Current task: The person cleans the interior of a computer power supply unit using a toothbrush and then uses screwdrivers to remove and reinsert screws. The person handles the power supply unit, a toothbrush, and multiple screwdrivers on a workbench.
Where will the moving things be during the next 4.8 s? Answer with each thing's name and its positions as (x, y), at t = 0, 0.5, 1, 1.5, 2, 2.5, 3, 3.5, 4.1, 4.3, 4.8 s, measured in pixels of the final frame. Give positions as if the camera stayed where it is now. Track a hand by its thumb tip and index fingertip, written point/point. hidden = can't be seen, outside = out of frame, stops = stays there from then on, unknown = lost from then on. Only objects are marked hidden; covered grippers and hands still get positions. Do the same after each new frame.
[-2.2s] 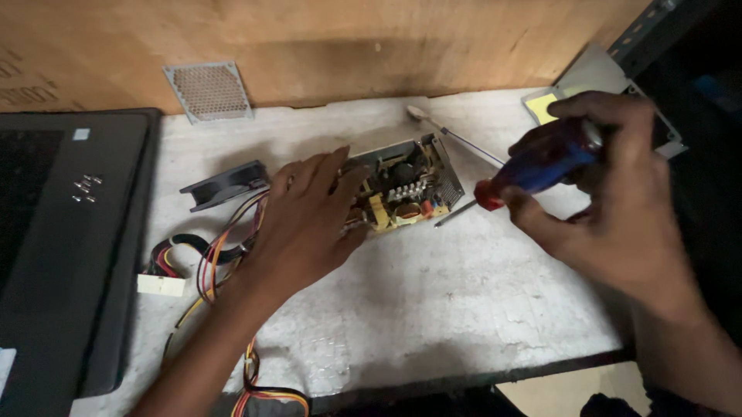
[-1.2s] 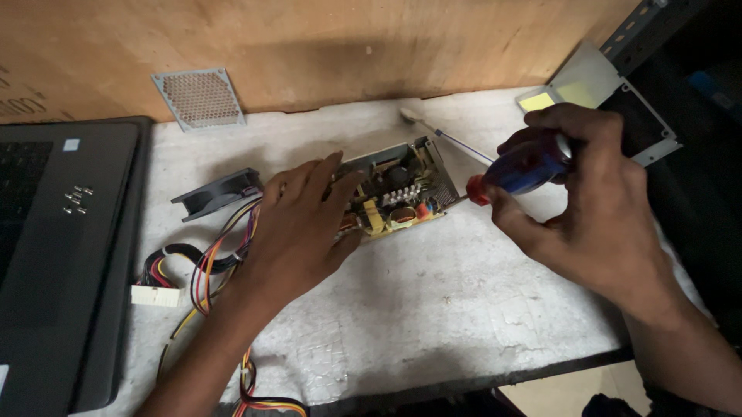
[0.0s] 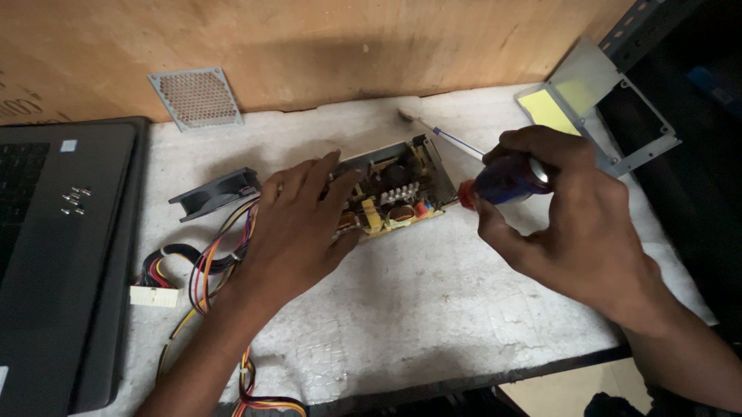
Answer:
blue and red screwdriver: (493, 185) (495, 184) (507, 182) (530, 181) (536, 170) (548, 163) (545, 181) (537, 174) (556, 181) (531, 195) (513, 192)
small metal screw: hidden hidden hidden hidden hidden (375, 180) (359, 185) (356, 187) (433, 209) (437, 220) (439, 210)
left hand: (354, 234)/(352, 173) (356, 234)/(354, 171) (356, 234)/(354, 172) (385, 243)/(385, 194) (380, 222)/(381, 203) (356, 200)/(355, 186) (343, 192)/(345, 179) (345, 196)/(342, 181) (365, 218)/(359, 167) (385, 237)/(374, 172) (379, 234)/(375, 175)
right hand: (482, 202)/(526, 137) (486, 199)/(529, 137) (497, 191)/(550, 127) (530, 185)/(615, 113) (553, 178)/(567, 156) (577, 181)/(602, 141) (551, 201)/(608, 156) (549, 192)/(590, 149) (557, 184)/(592, 124) (530, 209)/(592, 143) (509, 203)/(567, 146)

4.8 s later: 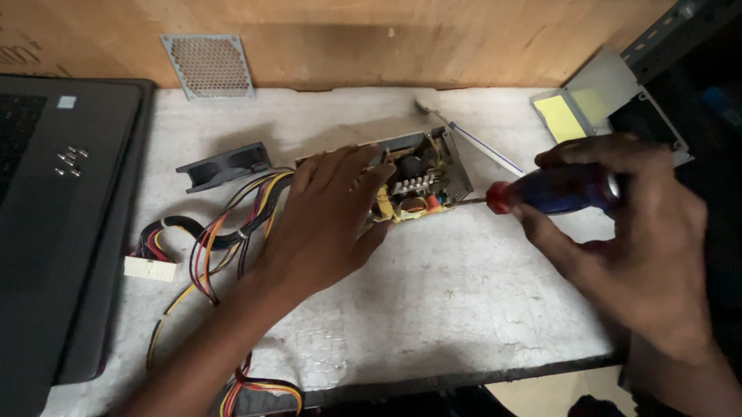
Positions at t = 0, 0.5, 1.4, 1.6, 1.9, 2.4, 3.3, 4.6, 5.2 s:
blue and red screwdriver: (527, 193) (523, 193) (486, 149) (491, 154) (491, 151) (535, 142) (606, 103) (622, 96) (609, 104)
small metal screw: (450, 205) (449, 205) hidden hidden hidden hidden hidden (429, 118) (430, 123)
left hand: (383, 225)/(384, 165) (381, 227)/(386, 164) (477, 187)/(469, 162) (475, 192)/(469, 171) (481, 196)/(469, 167) (466, 186)/(461, 135) (434, 148)/(435, 131) (414, 125)/(421, 113) (414, 129)/(424, 121)
right hand: (520, 204)/(588, 151) (519, 205)/(579, 152) (510, 165)/(519, 86) (505, 162)/(530, 93) (478, 163)/(516, 95) (535, 152)/(588, 90) (695, 102)/outside (736, 90)/(698, 82) (690, 103)/(718, 70)

